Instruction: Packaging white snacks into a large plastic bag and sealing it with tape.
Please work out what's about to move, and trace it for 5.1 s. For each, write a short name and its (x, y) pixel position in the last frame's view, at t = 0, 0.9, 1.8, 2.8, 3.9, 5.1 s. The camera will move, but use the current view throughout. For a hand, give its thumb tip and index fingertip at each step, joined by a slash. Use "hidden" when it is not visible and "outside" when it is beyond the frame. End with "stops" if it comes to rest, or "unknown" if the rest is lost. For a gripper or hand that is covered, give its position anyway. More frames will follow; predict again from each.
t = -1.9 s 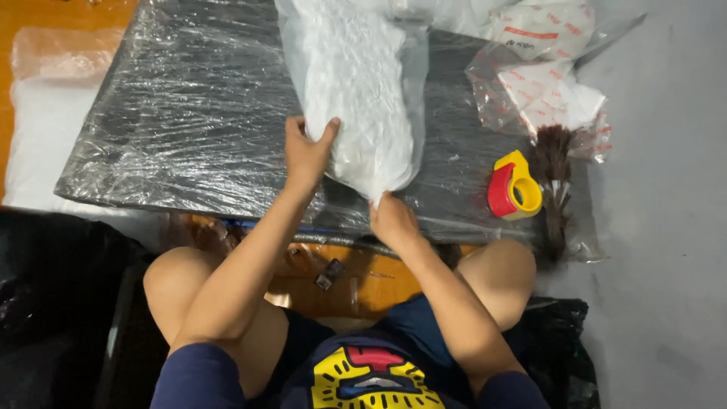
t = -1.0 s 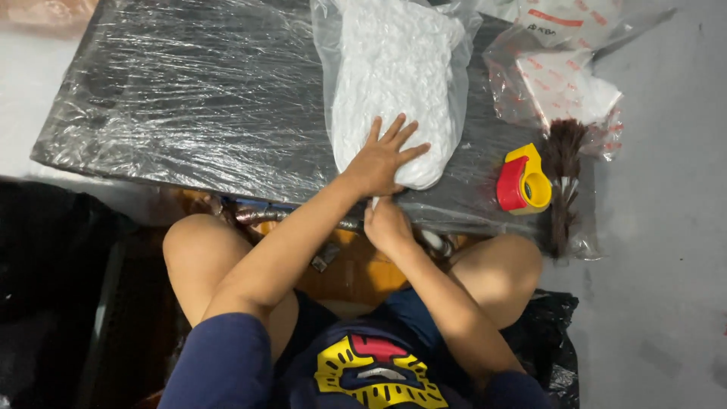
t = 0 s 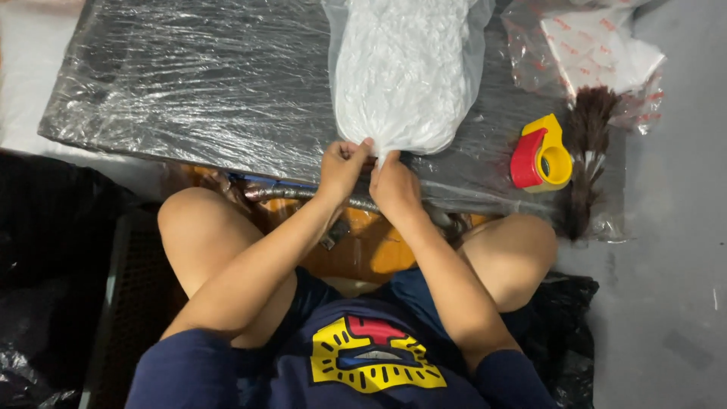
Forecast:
clear plastic bag of white snacks: (407, 59) (397, 54) (404, 75) (401, 75) (396, 85) (389, 85)
red and yellow tape dispenser: (538, 156) (538, 156) (538, 156) (534, 138) (440, 199) (415, 186)
left hand: (374, 145)/(364, 157) (383, 167)/(382, 167) (398, 184)/(391, 178) (381, 173)/(388, 189) (384, 169)/(395, 173) (375, 166)/(385, 164)
right hand: (378, 169)/(392, 165) (379, 182)/(379, 161) (397, 205)/(390, 188) (509, 147)/(535, 149) (474, 199)/(463, 185) (442, 188)/(438, 186)

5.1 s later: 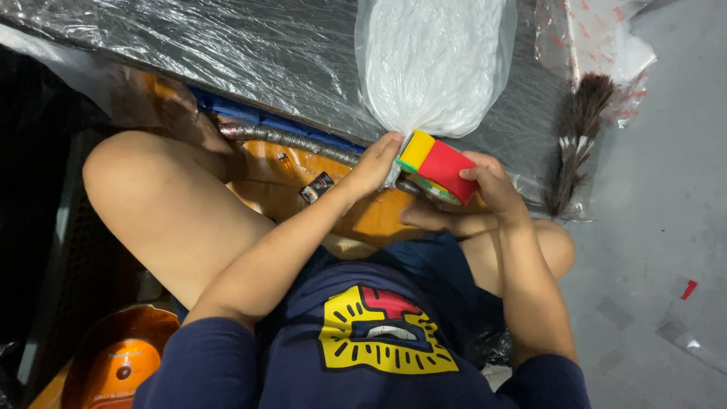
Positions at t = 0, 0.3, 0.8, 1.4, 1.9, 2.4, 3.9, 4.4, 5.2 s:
clear plastic bag of white snacks: (436, 51) (437, 53) (432, 56) (432, 75) (427, 81) (428, 88) (432, 79) (432, 79) (419, 72)
red and yellow tape dispenser: (437, 167) (440, 167) (440, 170) (456, 207) (454, 219) (424, 218) (543, 135) stops
left hand: (402, 138)/(407, 137) (404, 137)/(406, 153) (402, 139)/(403, 156) (390, 140)/(392, 157) (385, 136)/(385, 155) (386, 141)/(384, 162) (385, 141)/(384, 160) (381, 144)/(380, 164) (375, 144)/(379, 173)
right hand: (463, 174)/(458, 172) (465, 170)/(461, 169) (450, 171)/(460, 181) (463, 214)/(469, 219) (460, 231)/(470, 236) (429, 227)/(440, 229) (531, 146)/(553, 148) (416, 184)/(410, 182) (368, 173)/(366, 167)

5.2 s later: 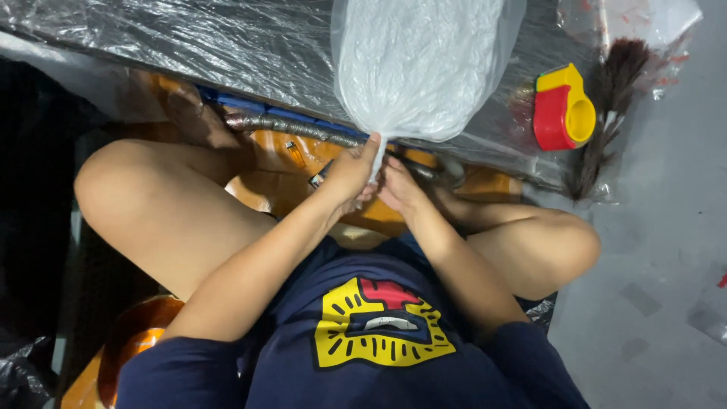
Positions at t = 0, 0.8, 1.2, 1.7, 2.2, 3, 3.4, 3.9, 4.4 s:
clear plastic bag of white snacks: (423, 52) (425, 52) (425, 46) (422, 39) (433, 65) (435, 82) stops
left hand: (376, 135)/(382, 166) (376, 146)/(394, 163) (377, 150)/(390, 165) (390, 167)/(389, 166) (399, 168)/(403, 184) (399, 177)/(398, 194) (405, 171)/(397, 189) (405, 170)/(398, 193) (407, 166)/(409, 179)
right hand: (375, 161)/(372, 156) (365, 160)/(367, 169) (376, 158)/(407, 158) (375, 131)/(386, 136) (421, 172)/(420, 170) (413, 180)/(409, 180) (416, 184)/(412, 180) (421, 187)/(420, 181) (424, 184)/(422, 178)

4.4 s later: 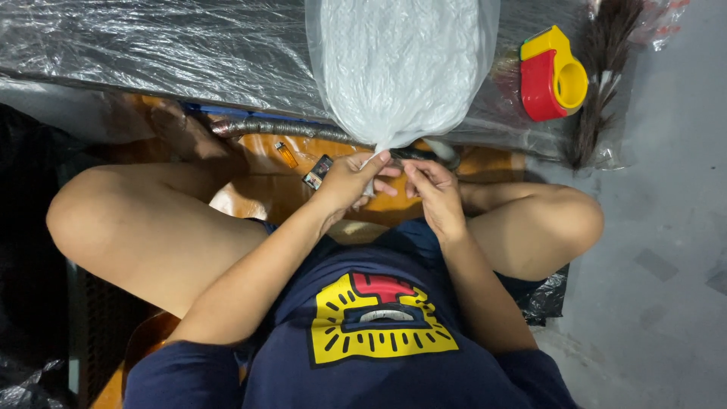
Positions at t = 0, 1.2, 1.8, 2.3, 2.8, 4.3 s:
clear plastic bag of white snacks: (401, 55) (398, 54) (399, 56) (404, 56) (404, 43) (410, 26)
left hand: (384, 151)/(390, 164) (385, 151)/(391, 153) (384, 149)/(392, 155) (385, 153)/(393, 176) (384, 156)/(395, 181) (380, 163)/(366, 149)
right hand: (408, 167)/(405, 161) (412, 158)/(422, 151) (407, 163)/(399, 156) (404, 158)/(395, 168) (381, 152)/(382, 160) (396, 156)/(380, 134)

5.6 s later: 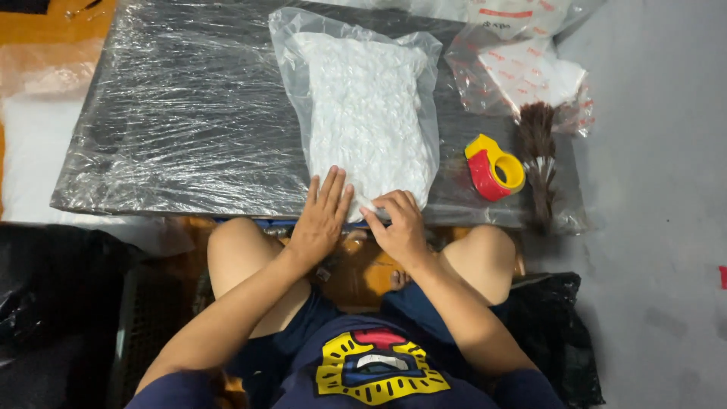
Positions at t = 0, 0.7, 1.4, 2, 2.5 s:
clear plastic bag of white snacks: (366, 119) (361, 105) (359, 93) (360, 97) (358, 102)
left hand: (361, 232)/(352, 181) (353, 197)/(359, 164) (365, 153)/(344, 132) (372, 178)/(362, 121) (371, 179)/(354, 134)
right hand: (364, 210)/(373, 206) (368, 199)/(356, 180) (374, 177)/(361, 131) (374, 172)/(368, 124) (378, 183)/(375, 127)

